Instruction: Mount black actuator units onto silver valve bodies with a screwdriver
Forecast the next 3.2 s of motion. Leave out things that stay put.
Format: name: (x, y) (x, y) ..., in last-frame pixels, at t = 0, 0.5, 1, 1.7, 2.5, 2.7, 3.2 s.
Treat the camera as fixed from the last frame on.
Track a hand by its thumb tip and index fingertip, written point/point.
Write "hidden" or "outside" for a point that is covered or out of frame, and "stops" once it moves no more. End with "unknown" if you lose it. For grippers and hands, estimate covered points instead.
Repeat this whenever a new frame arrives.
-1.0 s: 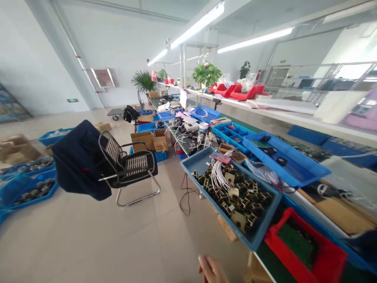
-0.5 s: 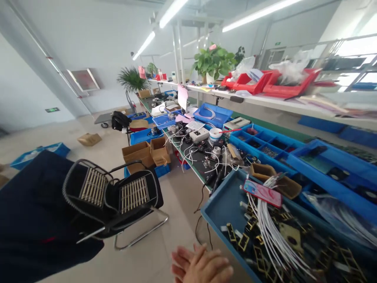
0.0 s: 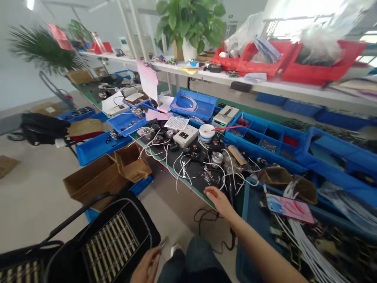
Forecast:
left hand: (161, 259)/(165, 251) (181, 160)/(180, 157) (187, 155)/(187, 159) (190, 150)/(189, 155) (192, 153)/(191, 155) (189, 148)/(190, 153) (182, 147)/(190, 145)
right hand: (208, 192)/(206, 190) (201, 161)/(204, 165) (199, 156)/(199, 160) (195, 153)/(192, 158) (195, 145)/(193, 150) (197, 144)/(196, 149) (185, 149)/(187, 154)

